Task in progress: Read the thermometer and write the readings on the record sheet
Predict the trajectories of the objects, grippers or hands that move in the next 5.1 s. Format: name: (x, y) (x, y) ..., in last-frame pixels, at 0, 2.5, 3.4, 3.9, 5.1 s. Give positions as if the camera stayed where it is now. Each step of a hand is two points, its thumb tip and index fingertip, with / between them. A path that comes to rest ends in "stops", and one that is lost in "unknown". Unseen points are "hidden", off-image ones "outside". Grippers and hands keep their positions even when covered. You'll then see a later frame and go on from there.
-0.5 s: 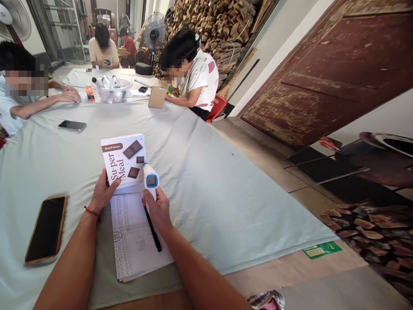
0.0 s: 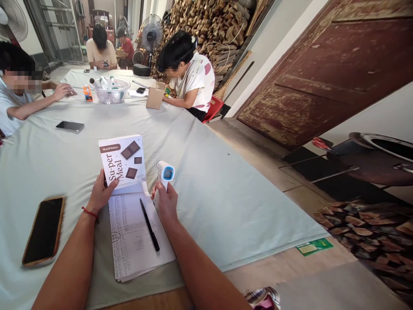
white Super Meal box: (122, 161) (135, 171) (139, 168) stops
white and blue infrared thermometer: (166, 175) (173, 199) stops
black pen: (150, 225) (155, 230) (155, 232) (154, 241) (156, 241)
left hand: (117, 179)/(114, 171) (123, 200)/(115, 175) (130, 206)/(113, 170) stops
right hand: (157, 181)/(157, 188) (154, 217)/(145, 211) (136, 237)/(140, 235) (136, 239)/(138, 245) (137, 239)/(138, 245)

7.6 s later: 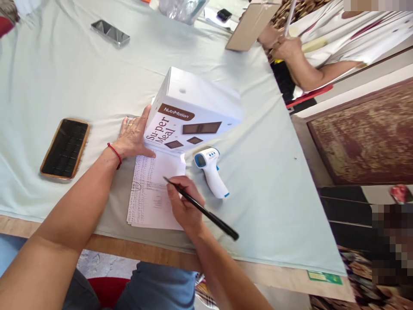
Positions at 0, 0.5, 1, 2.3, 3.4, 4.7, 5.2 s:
white Super Meal box: (190, 112) (180, 116) hidden (173, 91) stops
white and blue infrared thermometer: (210, 170) (212, 156) (237, 141) (203, 131) (280, 125) (237, 136) (235, 137)
black pen: (201, 208) (168, 188) stops
left hand: (154, 156)/(151, 106) (149, 138)/(148, 115) unknown
right hand: (170, 185)/(168, 185) (196, 167)/(202, 155) (211, 146)/(195, 156) (179, 140)/(170, 144) (238, 134)/(227, 150) (216, 143)/(210, 153) (216, 143)/(209, 153)

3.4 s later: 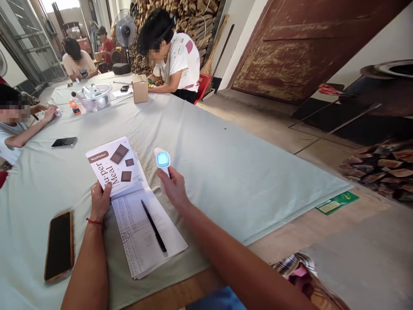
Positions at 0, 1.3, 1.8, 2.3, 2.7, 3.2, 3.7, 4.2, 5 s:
white and blue infrared thermometer: (163, 161) (158, 172) (157, 173) (157, 172) (157, 173) (157, 172) (157, 171) (157, 172) (161, 171)
right hand: (156, 171)/(163, 179) (155, 179)/(160, 184) stops

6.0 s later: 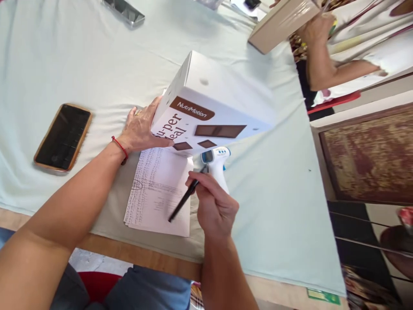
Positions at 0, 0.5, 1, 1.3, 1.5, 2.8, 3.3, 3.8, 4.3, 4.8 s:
white Super Meal box: (208, 105) (209, 106) (211, 103) stops
black pen: (187, 195) (227, 218) (194, 211) (194, 211) (194, 211) (199, 211) (199, 210) (203, 209) (201, 208) (201, 217)
right hand: (199, 184)/(187, 174) (184, 193)/(169, 190) (159, 197)/(159, 200) (160, 196)/(159, 199) (160, 196)/(158, 200) (162, 196)/(162, 200) (163, 196)/(163, 200) (165, 196)/(165, 198) (165, 196)/(165, 200) (174, 188)/(171, 187)

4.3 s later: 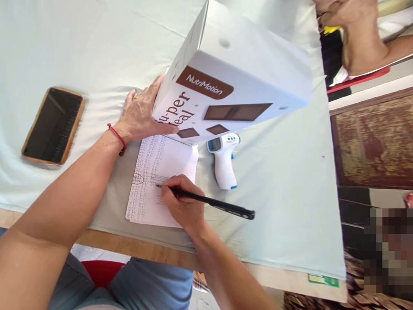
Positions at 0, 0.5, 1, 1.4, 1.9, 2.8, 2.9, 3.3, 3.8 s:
white Super Meal box: (224, 74) (223, 77) (201, 77) (186, 78) (193, 74) (194, 75) (194, 75) (197, 71) (189, 61)
white and blue infrared thermometer: (224, 158) (224, 158) (221, 142) (258, 138) (226, 131) (223, 131) (231, 131) (270, 130) (277, 130)
black pen: (205, 200) (205, 210) (177, 183) stops
left hand: (176, 132)/(173, 83) (176, 130)/(173, 84) (174, 96)/(166, 78) (160, 89)/(161, 82) (166, 87)/(162, 87) (172, 94)/(163, 88) (171, 93)/(163, 88) (174, 90)/(162, 75) (168, 89)/(158, 67)
right hand: (165, 189)/(165, 192) (176, 179)/(172, 178) (210, 153)/(228, 145) (228, 152)/(200, 157) (203, 143)/(185, 154) (206, 144)/(187, 150) (213, 146)/(193, 148) (238, 143)/(225, 142) (246, 143)/(231, 145)

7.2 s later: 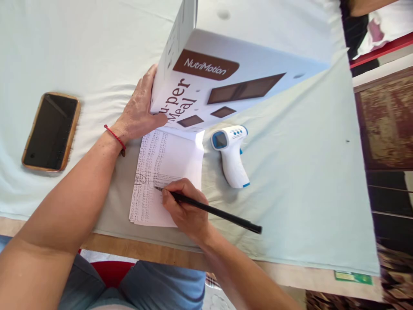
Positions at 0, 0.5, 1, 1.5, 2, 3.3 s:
white Super Meal box: hidden hidden hidden (229, 65) (229, 65) (217, 54)
black pen: (208, 209) (211, 205) (210, 205) (212, 207) (213, 205) (183, 179)
right hand: (164, 192)/(165, 198) (166, 191)/(169, 197) (167, 190)/(170, 197) (168, 190)/(171, 196) (168, 191)/(172, 197) (210, 157)/(203, 144)

